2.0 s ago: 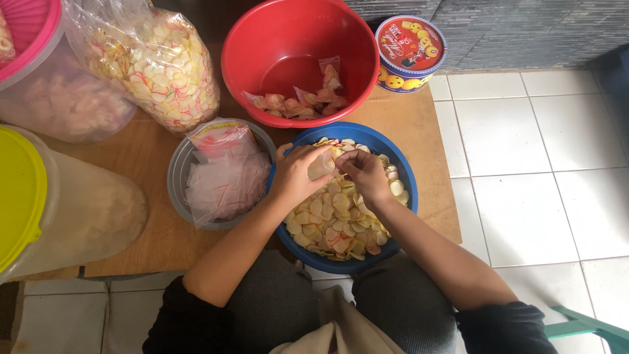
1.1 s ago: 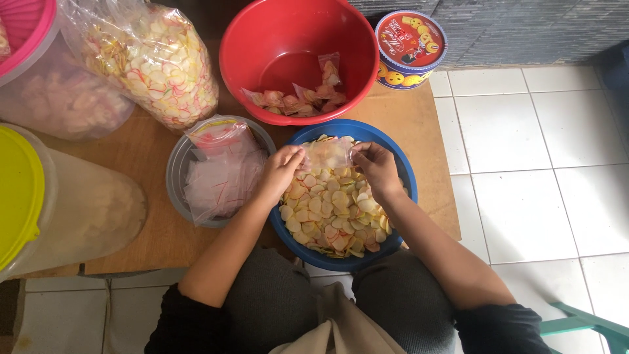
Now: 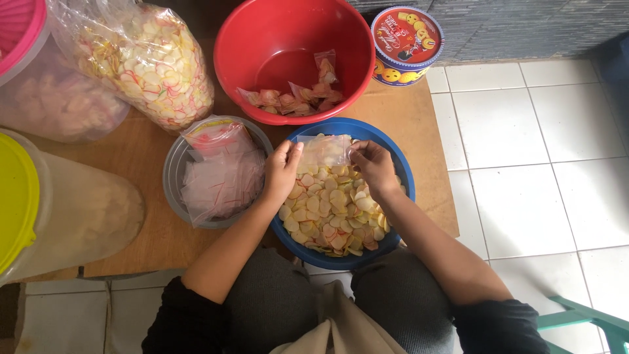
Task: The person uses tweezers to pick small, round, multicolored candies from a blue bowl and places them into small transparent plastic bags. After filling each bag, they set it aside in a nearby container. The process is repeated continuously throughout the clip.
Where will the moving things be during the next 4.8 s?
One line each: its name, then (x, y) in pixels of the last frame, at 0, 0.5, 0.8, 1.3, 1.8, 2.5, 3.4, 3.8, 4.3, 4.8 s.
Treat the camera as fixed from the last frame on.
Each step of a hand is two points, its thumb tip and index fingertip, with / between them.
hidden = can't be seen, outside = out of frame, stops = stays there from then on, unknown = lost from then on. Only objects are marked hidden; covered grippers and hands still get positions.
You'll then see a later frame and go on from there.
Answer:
small clear plastic bag: (324, 150) (325, 157) (330, 163) (325, 163) (309, 162) (303, 159) (318, 159) (306, 150) (302, 154) (302, 153)
metal tweezers: hidden hidden hidden hidden (350, 153) (344, 149) (351, 158) (354, 160) (347, 150) (336, 156)
left hand: (300, 146)/(300, 154) (330, 161)/(319, 137) (336, 182)/(333, 142) (334, 176)/(332, 147) (322, 173)/(316, 146) (315, 166)/(309, 144) (337, 167)/(329, 139) (319, 158)/(308, 132) stops
right hand: (348, 154)/(348, 150) (346, 158)/(346, 153) (340, 160)/(342, 155) (342, 159)/(342, 156) (360, 165)/(360, 158) (354, 158)/(353, 153) (362, 167)/(359, 158) (364, 169)/(363, 158) (354, 158)/(354, 154) (345, 166)/(346, 158)

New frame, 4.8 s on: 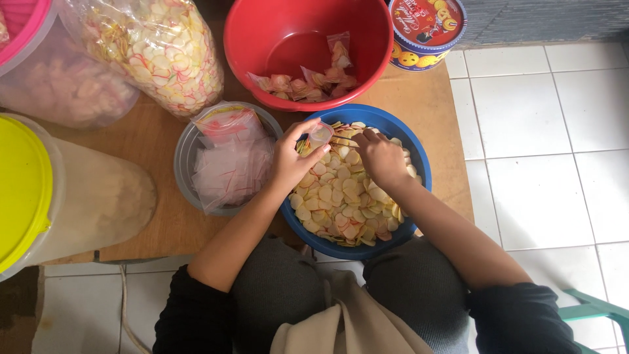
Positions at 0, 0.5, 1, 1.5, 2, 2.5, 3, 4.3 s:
metal tweezers: (349, 142) (374, 131) (370, 141) (381, 143) (376, 139) (374, 132) (364, 145) (372, 128)
right hand: (358, 152)/(360, 144) (383, 138)/(381, 133) (382, 150)/(376, 142) (384, 153)/(390, 143) (384, 151)/(386, 143) (384, 145)/(384, 137) (375, 154)/(372, 146) (385, 141)/(383, 134)

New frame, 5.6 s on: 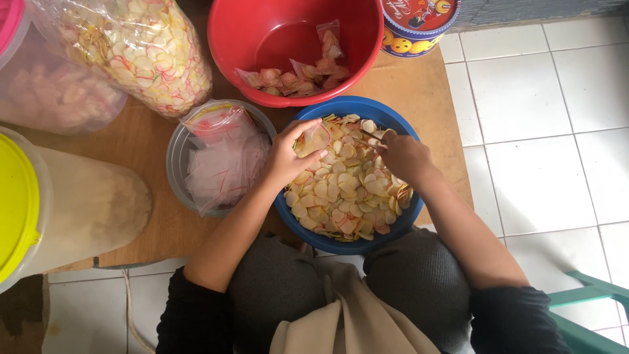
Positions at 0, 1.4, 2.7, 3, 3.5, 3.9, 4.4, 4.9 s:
small clear plastic bag: (313, 140) (313, 139) (313, 141) (307, 138) (294, 129) (298, 130) (297, 130) (309, 137)
metal tweezers: (374, 140) (357, 137) (357, 139) (357, 130) (328, 151) (328, 156) (326, 152) (355, 138)
left hand: (327, 153)/(321, 120) (327, 152)/(320, 120) (328, 153)/(320, 120) (321, 147)/(314, 115) (305, 142)/(294, 111) (308, 143)/(298, 112) (307, 143)/(297, 112) (323, 148)/(315, 115)
right hand: (378, 151)/(386, 146) (371, 145)/(366, 140) (373, 144)/(365, 138) (375, 143)/(368, 136) (342, 160)/(334, 149) (339, 161)/(334, 148) (338, 161)/(338, 156) (373, 148)/(368, 142)

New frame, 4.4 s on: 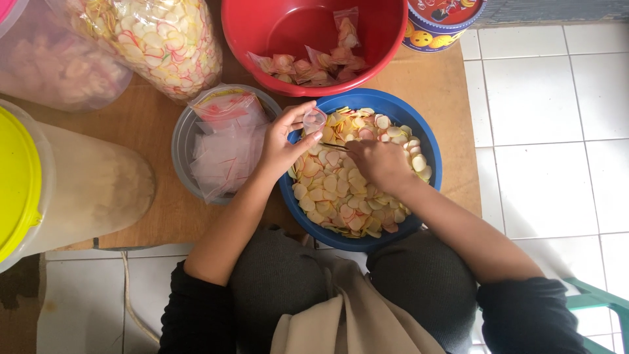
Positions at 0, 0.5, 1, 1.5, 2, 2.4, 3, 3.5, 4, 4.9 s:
small clear plastic bag: (313, 122) (324, 130) stops
metal tweezers: (338, 146) (371, 134) (371, 134) (357, 145) (366, 131) (371, 131) (366, 139) (374, 138) (373, 134) (369, 128)
left hand: (322, 136)/(314, 103) (338, 142)/(332, 107) stops
right hand: (350, 156)/(351, 151) (390, 145)/(385, 139) (384, 146)/(381, 138) (370, 153)/(368, 144) (377, 139)/(378, 134) (392, 142)/(385, 133) (381, 145)/(376, 138) (383, 149)/(384, 141) (386, 140)/(383, 135) (385, 136)/(379, 132)

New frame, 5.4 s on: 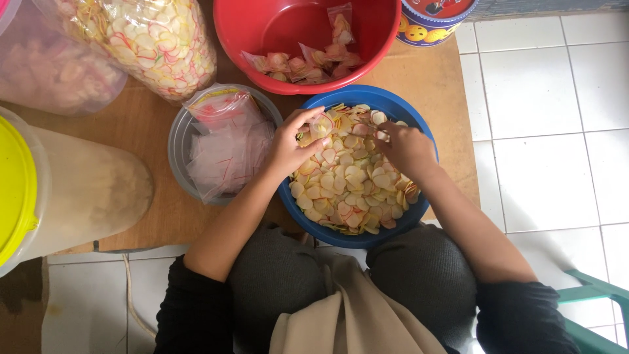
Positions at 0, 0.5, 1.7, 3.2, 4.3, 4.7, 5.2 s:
metal tweezers: (378, 134) (364, 133) (363, 136) (356, 131) (368, 132) (365, 128) (377, 128)
right hand: (378, 143)/(381, 131) (376, 141)/(373, 135) (377, 144)/(373, 136) (368, 139)/(362, 131) (378, 139)/(379, 137) (381, 138)/(374, 131) (383, 140)/(387, 134)

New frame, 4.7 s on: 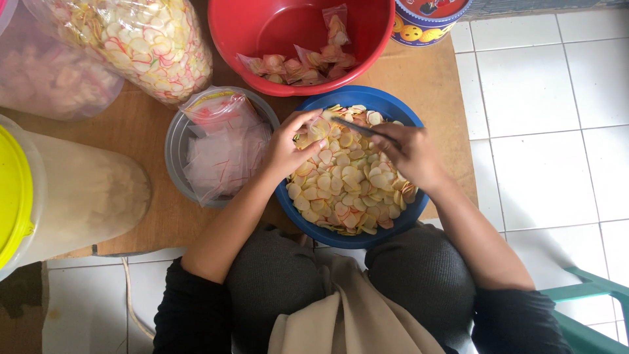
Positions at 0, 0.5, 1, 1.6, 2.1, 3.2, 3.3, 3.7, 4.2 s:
small clear plastic bag: (313, 130) (313, 131) (313, 130) (318, 132) (312, 132) (299, 126) (297, 124) (298, 123) (315, 146)
metal tweezers: (360, 129) (373, 128) (367, 124) (350, 141) (366, 123) (350, 138) (351, 137) (365, 126) (360, 137)
left hand: (325, 144)/(321, 112) (325, 144)/(321, 111) (324, 144)/(321, 112) (330, 149)/(325, 109) (324, 138)/(321, 122) (309, 126)/(312, 110) (318, 140)/(310, 110) (316, 139)/(312, 111) (331, 165)/(332, 145)
right hand: (376, 139)/(369, 132) (379, 141)/(383, 134) (376, 133)/(378, 130) (364, 147)/(362, 143) (378, 136)/(378, 131) (358, 144)/(357, 140) (360, 142)/(358, 138) (377, 133)/(373, 131) (374, 142)/(367, 140)

